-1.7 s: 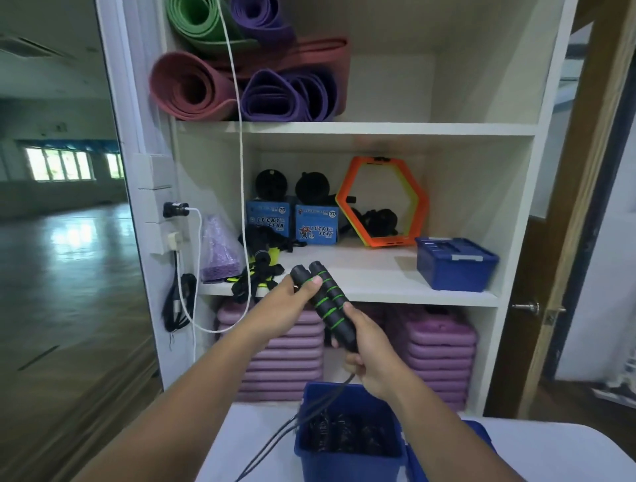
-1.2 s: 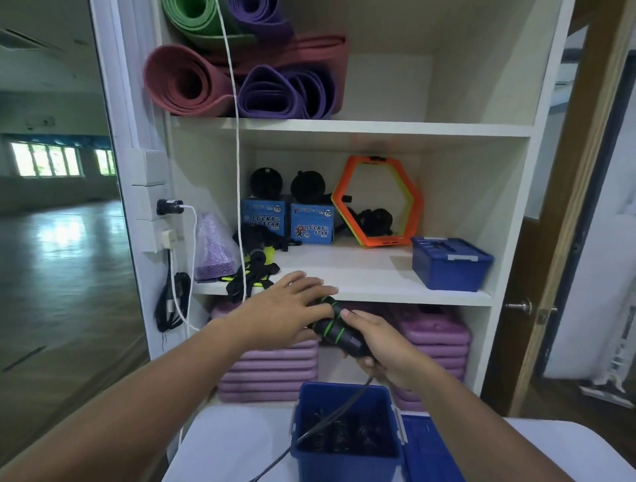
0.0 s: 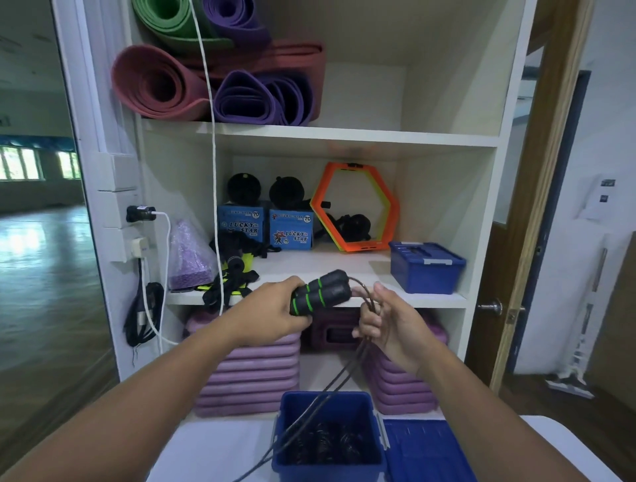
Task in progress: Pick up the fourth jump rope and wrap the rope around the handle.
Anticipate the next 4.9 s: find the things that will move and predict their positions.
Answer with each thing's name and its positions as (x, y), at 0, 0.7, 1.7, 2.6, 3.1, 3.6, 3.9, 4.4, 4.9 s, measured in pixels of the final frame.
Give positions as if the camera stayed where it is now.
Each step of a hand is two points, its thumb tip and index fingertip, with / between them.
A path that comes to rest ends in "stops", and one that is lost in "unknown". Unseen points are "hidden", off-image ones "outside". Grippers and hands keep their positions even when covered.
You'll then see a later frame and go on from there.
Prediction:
black jump rope with green-striped handles: (318, 295) (264, 243) (339, 325) (342, 331) (313, 257) (325, 334) (366, 338) (295, 302) (368, 364)
left hand: (309, 318)/(304, 301) (283, 234)/(282, 244) (340, 354)/(334, 312) (330, 368)/(339, 309) (321, 288)/(307, 262) (308, 365)/(316, 312) (347, 392)/(343, 324) (288, 330)/(276, 287) (342, 407)/(335, 345)
right hand: (368, 285)/(348, 297) (346, 355)/(356, 376) (359, 330)/(343, 322) (360, 303)/(360, 324) (371, 334)/(361, 359) (362, 306)/(358, 310) (377, 315)/(376, 318) (351, 348)/(352, 357) (360, 315)/(365, 325)

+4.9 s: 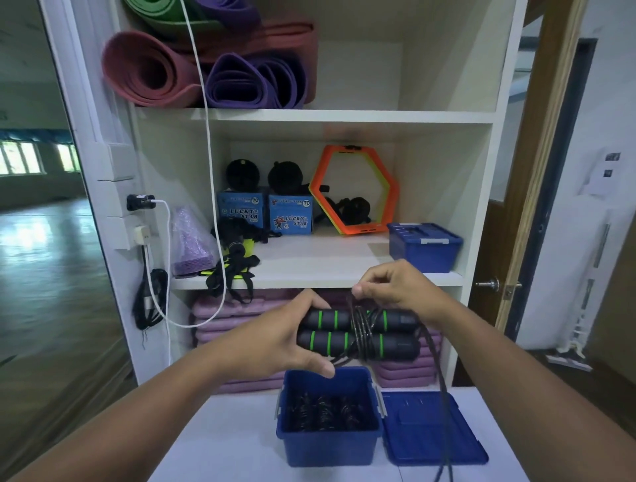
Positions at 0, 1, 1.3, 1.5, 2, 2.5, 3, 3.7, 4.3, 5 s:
black jump rope with green-striped handles: (358, 334) (349, 329) (346, 302) (325, 263) (312, 325) (338, 337) (307, 274) (330, 338) (320, 336) (309, 309)
left hand: (333, 372)/(327, 318) (326, 349)/(328, 311) (318, 316)/(321, 286) (312, 278)/(305, 256) (296, 342)/(299, 307) (315, 347)/(322, 304) (302, 289)/(288, 262) (313, 347)/(319, 312) (292, 340)/(305, 300) (325, 320)/(309, 275)
right hand: (350, 290)/(355, 299) (341, 290)/(347, 290) (338, 311)/(344, 308) (326, 312)/(312, 321) (337, 298)/(334, 304) (347, 312)/(340, 319) (322, 329)/(312, 335) (325, 297)/(325, 297) (313, 299)/(303, 325) (314, 281)/(309, 305)

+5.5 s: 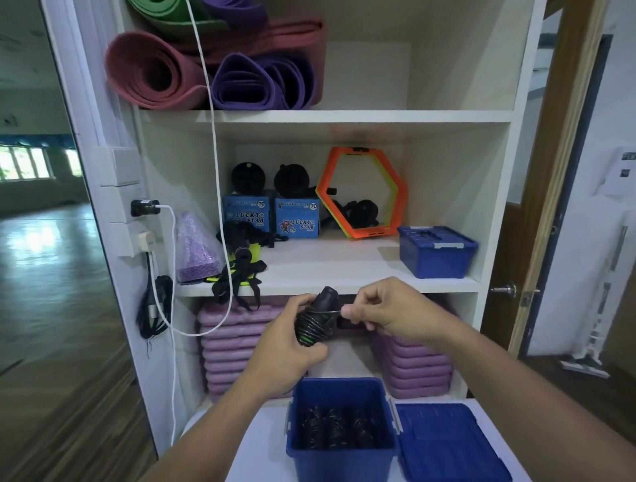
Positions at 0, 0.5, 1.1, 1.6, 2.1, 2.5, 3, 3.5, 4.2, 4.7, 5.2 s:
black jump rope with green-striped handles: (315, 321) (319, 319) (310, 321) (306, 323) (304, 316) (303, 325) (305, 329) (304, 335) (313, 338) (300, 336) (306, 354)
left hand: (323, 348)/(324, 300) (330, 335)/(320, 296) (319, 327)/(304, 288) (311, 327)/(299, 299) (306, 318)/(293, 287) (310, 331)/(299, 302) (316, 337)/(311, 308) (316, 342)/(315, 316) (322, 341)/(316, 314) (305, 334)/(295, 297) (310, 306)/(326, 327)
right hand: (337, 308)/(352, 323) (348, 282)/(355, 283) (347, 291)/(343, 304) (360, 285)/(354, 282) (338, 272)/(331, 272) (337, 259)/(332, 275) (328, 267)/(329, 289) (314, 273)/(321, 293) (326, 272)/(314, 292) (314, 281)/(304, 277) (321, 304)/(317, 306)

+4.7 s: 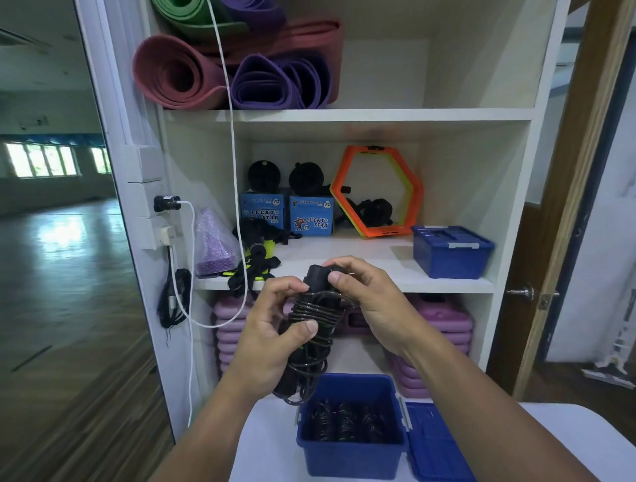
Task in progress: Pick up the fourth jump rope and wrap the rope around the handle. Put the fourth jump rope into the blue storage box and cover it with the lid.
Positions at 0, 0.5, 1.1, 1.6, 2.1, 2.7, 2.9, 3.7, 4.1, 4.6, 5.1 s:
black jump rope with green-striped handles: (312, 326) (318, 345) (315, 358) (312, 339) (308, 346) (312, 352) (312, 346) (288, 366) (299, 380) (351, 377) (362, 404)
left hand: (317, 324)/(308, 288) (322, 299)/(338, 319) (327, 319)/(329, 326) (308, 298)/(315, 297) (307, 302)/(312, 300) (307, 312)/(307, 307) (308, 309)/(309, 303) (283, 332)/(296, 345) (288, 350)/(290, 358) (332, 362)/(339, 368) (308, 404)/(306, 392)
right hand: (327, 274)/(317, 270) (333, 297)/(329, 299) (327, 309)/(324, 306) (317, 294)/(313, 303) (311, 311)/(307, 312) (321, 312)/(323, 333) (339, 296)/(320, 318) (294, 362)/(311, 323) (305, 368)/(311, 359) (351, 380)/(358, 362) (359, 397)/(371, 392)

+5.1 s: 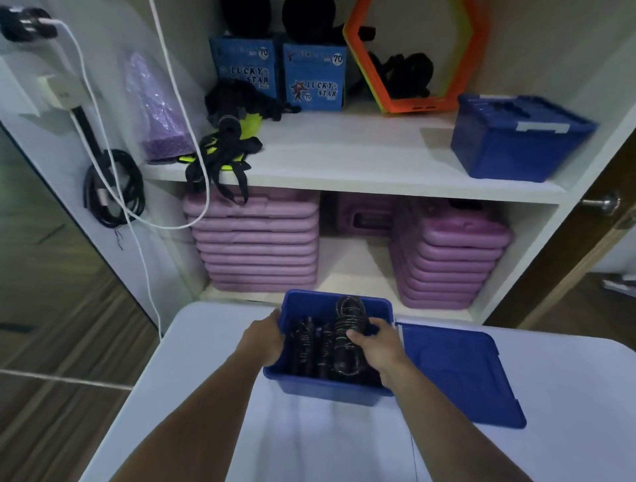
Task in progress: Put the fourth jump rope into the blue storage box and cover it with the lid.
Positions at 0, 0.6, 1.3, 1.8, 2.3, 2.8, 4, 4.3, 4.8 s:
blue storage box lid: (459, 373) (459, 373) (459, 373) (453, 368) (466, 368) (514, 362) (337, 324) (334, 336) (332, 338)
left hand: (280, 332)/(281, 314) (277, 330)/(280, 316) (335, 321)/(337, 305) (448, 391)/(443, 375) (438, 390)/(422, 374) (470, 355)/(456, 355) (276, 321)/(280, 313) (276, 321)/(277, 314) (278, 327)/(266, 326)
right hand: (344, 330)/(362, 320) (337, 338)/(361, 324) (405, 324)/(396, 327) (509, 423)/(501, 407) (541, 421)/(542, 395) (592, 363)/(602, 343) (406, 322)/(395, 323) (400, 335)/(395, 340) (396, 335)/(401, 340)

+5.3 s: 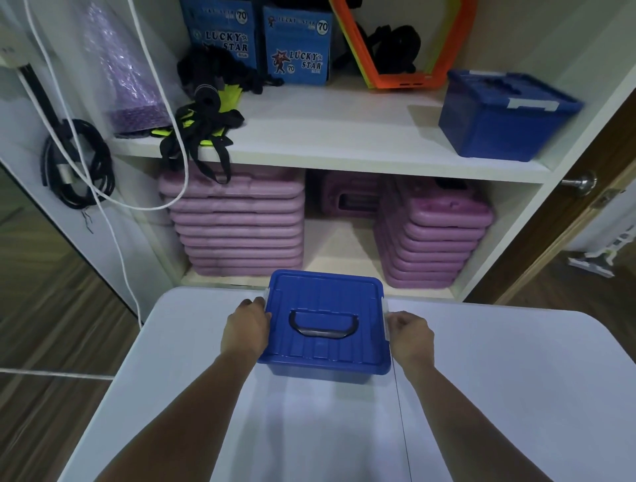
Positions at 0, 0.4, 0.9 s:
left hand: (264, 307)/(259, 312) (262, 305)/(261, 310) (275, 316)/(262, 323)
right hand: (393, 314)/(384, 325) (384, 326)/(380, 329) (374, 320)/(379, 326)

